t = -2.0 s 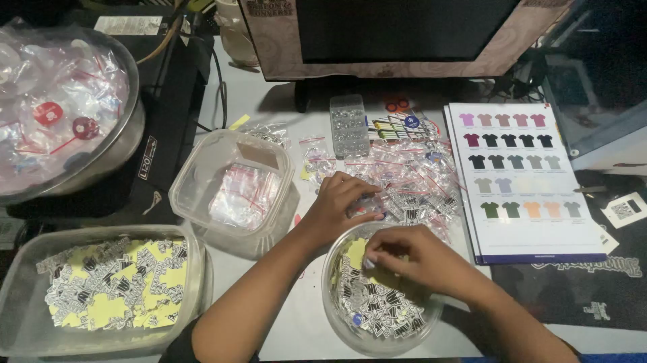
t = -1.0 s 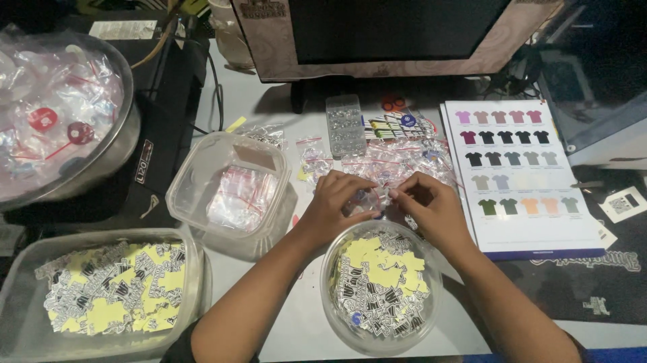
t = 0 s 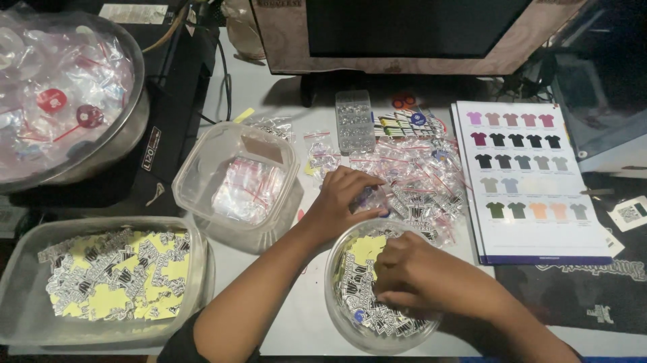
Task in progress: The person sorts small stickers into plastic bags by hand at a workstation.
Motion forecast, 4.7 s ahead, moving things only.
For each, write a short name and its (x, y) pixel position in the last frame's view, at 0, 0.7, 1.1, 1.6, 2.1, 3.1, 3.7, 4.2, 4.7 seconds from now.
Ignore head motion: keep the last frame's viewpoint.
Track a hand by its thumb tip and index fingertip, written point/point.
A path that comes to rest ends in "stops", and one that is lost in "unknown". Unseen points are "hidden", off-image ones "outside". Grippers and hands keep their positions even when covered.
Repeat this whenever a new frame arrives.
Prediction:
right hand: (376, 302)/(387, 300) (352, 297)/(363, 298) (361, 292)/(358, 295) (355, 293)/(357, 296) (351, 288)/(350, 290) (354, 298)/(354, 298) (379, 244)/(375, 242) (405, 196)/(408, 180) (394, 200)/(394, 194)

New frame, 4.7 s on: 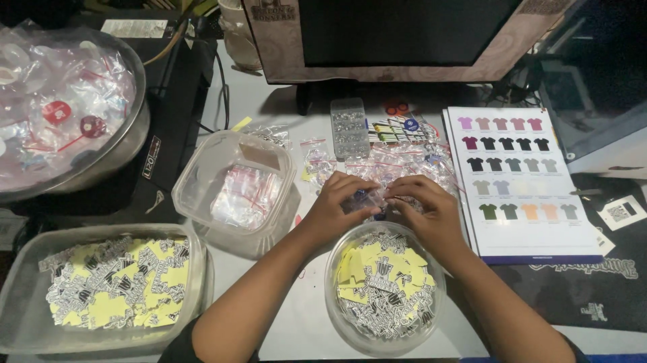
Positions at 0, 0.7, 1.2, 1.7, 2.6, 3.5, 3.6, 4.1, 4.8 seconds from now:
small clear zip bag with colored pieces: (370, 200) (373, 200) (368, 197) (363, 196) (362, 196) (374, 199) (371, 201) (384, 194) (394, 194)
left hand: (377, 216)/(376, 188) (376, 213)/(377, 191) (376, 210)/(377, 187) (373, 204)/(375, 185) (374, 205)/(376, 186) (381, 222)/(379, 186) (379, 221)/(378, 187) (369, 202)/(369, 186) (365, 195)/(365, 185)
right hand: (388, 203)/(387, 197) (393, 202)/(389, 185) (405, 206)/(408, 189) (361, 310)/(366, 305) (353, 287)/(360, 291) (395, 199)/(396, 190) (389, 205)/(388, 194) (414, 183)/(408, 186) (432, 177)/(423, 187)

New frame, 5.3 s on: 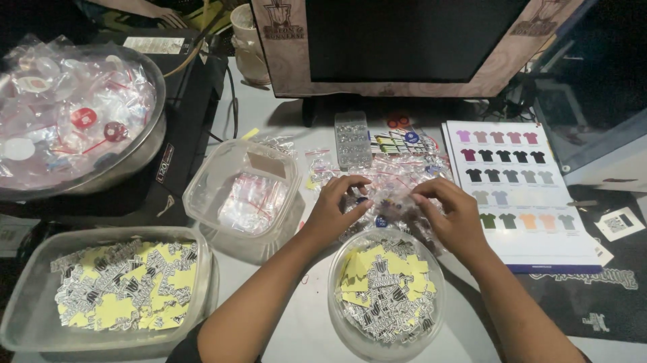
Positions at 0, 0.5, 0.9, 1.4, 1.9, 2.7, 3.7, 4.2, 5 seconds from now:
small clear zip bag with colored pieces: (394, 206) (399, 200) (410, 195) (410, 195) hidden hidden hidden hidden hidden
left hand: (370, 206)/(369, 184) (369, 208)/(370, 203) (365, 200)/(368, 191) (369, 207)/(374, 194) (263, 173)/(251, 174) (248, 190)/(253, 188) (376, 181)/(376, 177) (371, 178)/(374, 172) (391, 196)/(389, 195)
right hand: (414, 198)/(413, 198) (417, 193)/(418, 173) (435, 187)/(437, 168) (443, 185)/(442, 166) (438, 189)/(452, 162) (433, 192)/(446, 170) (396, 208)/(394, 201) (375, 206)/(373, 191) (398, 200)/(390, 201)

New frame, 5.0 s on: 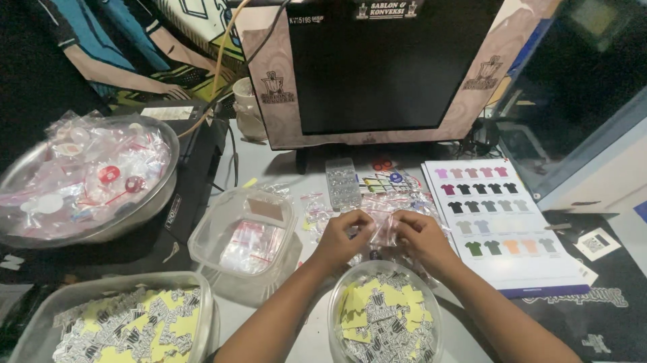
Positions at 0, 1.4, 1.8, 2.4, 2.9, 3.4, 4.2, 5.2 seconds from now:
small clear zip bag with red seal: (382, 229) (381, 225) (363, 218) (368, 222) (377, 229) (381, 232) (383, 234) (384, 237)
black and white logo sticker: hidden hidden hidden (393, 244) (409, 220) (400, 227) (394, 229) hidden
left hand: (379, 228)/(378, 228) (381, 238)/(373, 214) (372, 229)/(363, 210) (378, 233)/(370, 210) (386, 243)/(381, 220) (389, 242)/(379, 217) (388, 242)/(384, 219) (391, 245)/(388, 222)
right hand: (386, 230)/(378, 232) (387, 228)/(393, 216) (360, 304)/(363, 305) (402, 241)/(405, 236) (397, 232)/(403, 230) (395, 239)/(399, 236) (393, 240)/(396, 235) (395, 240)/(395, 229)

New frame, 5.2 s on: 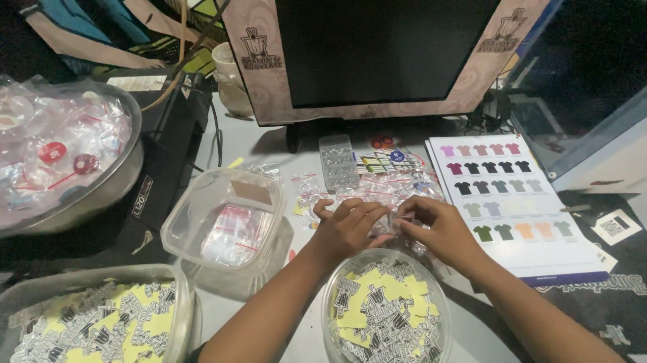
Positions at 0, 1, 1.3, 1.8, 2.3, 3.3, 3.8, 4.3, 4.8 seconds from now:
small clear zip bag with red seal: (383, 224) (379, 221) (380, 223) (361, 207) (361, 209) (379, 217) (381, 221) (384, 225) (390, 227)
black and white logo sticker: hidden hidden hidden hidden (394, 226) (395, 212) (390, 218) hidden hidden
left hand: (392, 233)/(388, 207) (387, 228)/(383, 204) (391, 232)/(384, 204) (378, 218)/(366, 188) (379, 219)/(366, 188) (386, 227)/(378, 198) (389, 231)/(379, 204) (390, 234)/(383, 211) (395, 238)/(390, 211)
right hand: (396, 227)/(395, 214) (384, 222)/(385, 217) (386, 226)/(388, 222) (347, 297)/(346, 275) (402, 235)/(404, 223) (391, 218)/(398, 212) (392, 231)/(400, 225) (389, 231)/(396, 225) (389, 233)/(388, 217)

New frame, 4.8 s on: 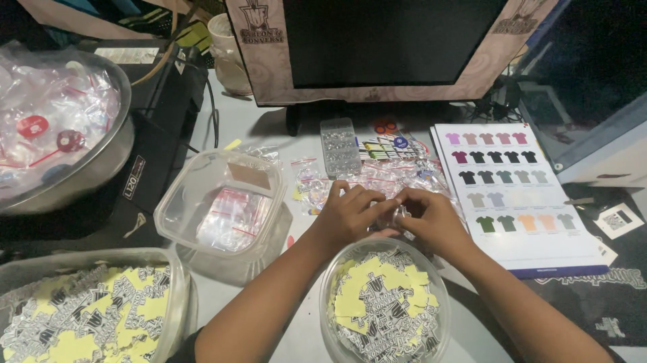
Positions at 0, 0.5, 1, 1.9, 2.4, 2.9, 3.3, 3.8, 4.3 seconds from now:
small clear zip bag with red seal: (394, 216) (394, 212) (391, 201) (393, 207) (392, 201) (392, 200) (390, 201) (388, 203) (394, 206)
left hand: (400, 228)/(395, 200) (396, 231)/(395, 195) (379, 206)/(379, 187) (386, 204)/(385, 194) (389, 203)/(389, 186) (386, 197)/(389, 185) stops
right hand: (392, 222)/(391, 206) (390, 224)/(393, 213) (404, 205)/(402, 195) (397, 206)/(396, 198) (405, 202)/(412, 198) (403, 205)/(407, 196) (402, 210)/(409, 206) (396, 216)/(404, 209) (395, 214)/(402, 205)

